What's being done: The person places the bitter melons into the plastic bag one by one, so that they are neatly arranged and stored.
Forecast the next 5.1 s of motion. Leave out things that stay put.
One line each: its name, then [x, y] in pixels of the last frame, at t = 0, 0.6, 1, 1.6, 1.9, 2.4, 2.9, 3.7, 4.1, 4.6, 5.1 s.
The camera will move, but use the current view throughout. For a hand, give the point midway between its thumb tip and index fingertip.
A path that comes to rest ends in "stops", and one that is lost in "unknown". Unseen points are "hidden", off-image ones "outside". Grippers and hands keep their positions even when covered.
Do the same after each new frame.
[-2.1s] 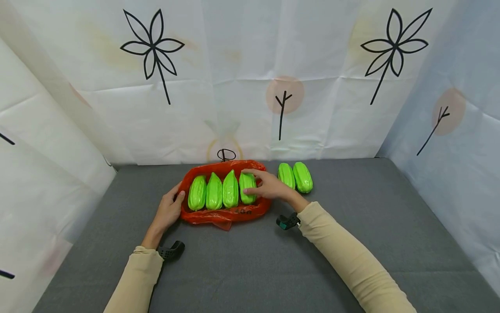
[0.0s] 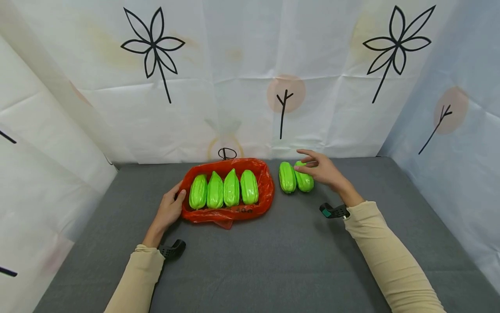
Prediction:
green bitter melon: [304, 177] [304, 177] [304, 176] [304, 170] [294, 166] [263, 169] [230, 174] [208, 183] [205, 186] stops
right hand: [296, 159] [301, 166] [300, 169] [302, 163] [292, 159] [260, 161] [226, 167] [200, 177] [195, 179] [195, 180] [207, 175]

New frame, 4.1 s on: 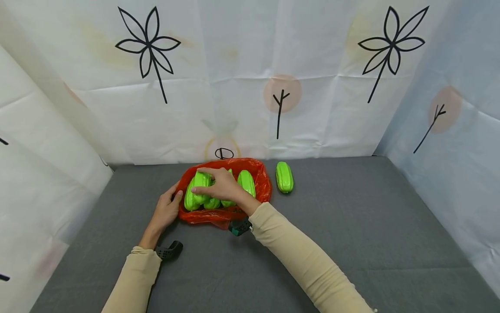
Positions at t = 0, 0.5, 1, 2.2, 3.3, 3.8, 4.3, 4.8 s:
green bitter melon: [284, 177] [284, 177] [284, 177] [284, 177] [284, 177] [284, 176] [281, 171] [265, 173]
right hand: [192, 180] [192, 181] [203, 175] [258, 167] [282, 169] [282, 169] [280, 164] [265, 167]

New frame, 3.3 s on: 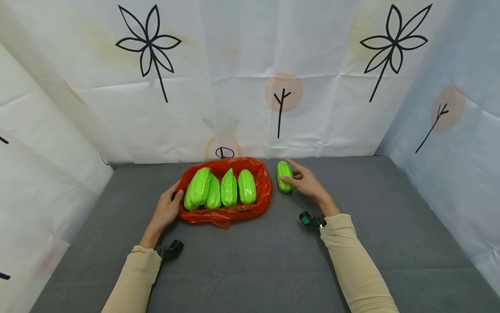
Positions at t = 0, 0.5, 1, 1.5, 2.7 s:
green bitter melon: [284, 177] [285, 175] [281, 171] [266, 173] [221, 183]
right hand: [282, 168] [283, 169] [281, 163] [266, 166] [214, 177]

